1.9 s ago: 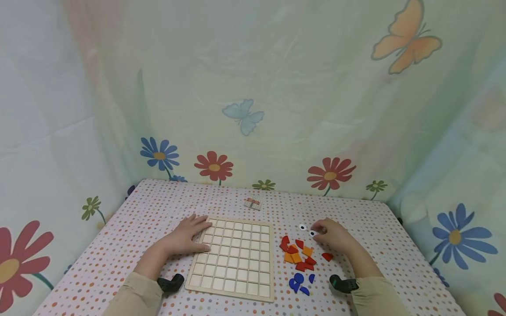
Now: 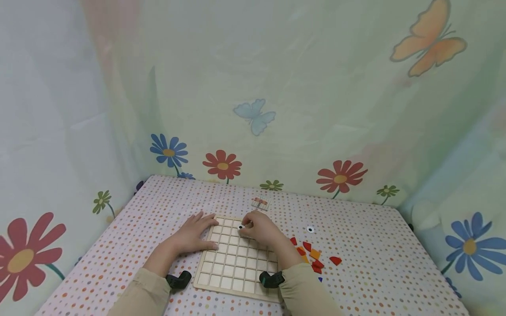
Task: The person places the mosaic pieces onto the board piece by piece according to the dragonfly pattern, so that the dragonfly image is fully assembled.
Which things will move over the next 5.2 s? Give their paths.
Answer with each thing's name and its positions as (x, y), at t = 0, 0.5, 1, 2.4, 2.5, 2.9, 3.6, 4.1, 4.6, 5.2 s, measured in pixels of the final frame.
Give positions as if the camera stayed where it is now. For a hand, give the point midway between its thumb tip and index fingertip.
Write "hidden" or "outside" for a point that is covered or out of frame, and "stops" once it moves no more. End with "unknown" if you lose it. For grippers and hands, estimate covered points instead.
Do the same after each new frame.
white eye tile: (310, 229) (310, 229) (310, 229) (311, 229) (311, 229) (312, 230) (293, 222) (263, 226) (245, 230) (244, 231)
right hand: (251, 229) (245, 231) (246, 231) (323, 231) (324, 232) (322, 232) (304, 225) (274, 228) (255, 232) (254, 233)

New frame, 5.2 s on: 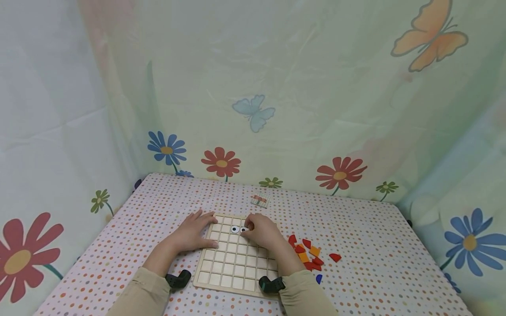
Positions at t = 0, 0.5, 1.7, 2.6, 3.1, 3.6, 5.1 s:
red quarter-circle tile: (293, 239) (293, 239) (292, 239) (280, 228) (249, 230) (235, 236) (233, 238)
right hand: (254, 231) (259, 228) (304, 238) (291, 230) (261, 231) (246, 236) (262, 230)

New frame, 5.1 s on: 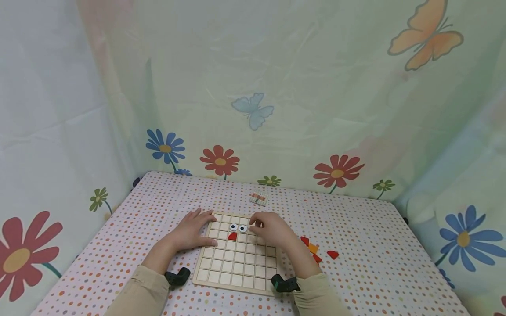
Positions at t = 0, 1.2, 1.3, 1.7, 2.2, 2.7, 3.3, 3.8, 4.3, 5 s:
red quarter-circle tile: hidden (303, 239) (303, 239) (304, 238) (303, 236) (306, 230) (300, 227) (271, 227) (245, 232) (241, 236)
right hand: (260, 228) (314, 240) (314, 239) (314, 238) (314, 237) (316, 233) (309, 229) (279, 229) (254, 235) (250, 236)

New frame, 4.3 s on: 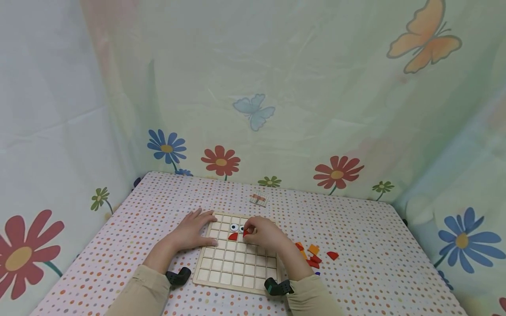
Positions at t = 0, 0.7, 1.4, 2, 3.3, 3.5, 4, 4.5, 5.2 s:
red quarter-circle tile: (289, 243) (289, 243) (289, 243) (288, 243) (285, 239) (282, 237) (257, 234) (233, 239) (232, 242)
right hand: (255, 235) (250, 237) (278, 229) (301, 241) (295, 240) (292, 238) (267, 237) (243, 243) (243, 245)

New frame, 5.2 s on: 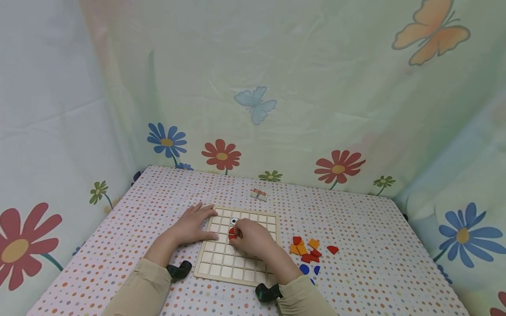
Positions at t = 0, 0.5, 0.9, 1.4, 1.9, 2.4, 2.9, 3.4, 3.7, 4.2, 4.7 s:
red quarter-circle tile: (297, 240) (297, 240) (297, 240) (297, 240) (297, 238) (293, 233) (268, 232) (244, 237) stops
right hand: (244, 240) (273, 229) (302, 234) (306, 238) (307, 238) (303, 234) (277, 234) (254, 238) stops

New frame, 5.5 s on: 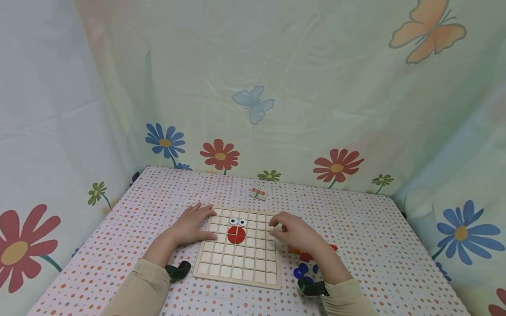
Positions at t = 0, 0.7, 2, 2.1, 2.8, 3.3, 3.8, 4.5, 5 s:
orange square tile: (297, 239) (298, 240) (274, 226) (267, 226) (232, 226) (225, 228) stops
right hand: (280, 230) (310, 239) (286, 228) (279, 227) (244, 227) (236, 229) (235, 228) (268, 221) (303, 231)

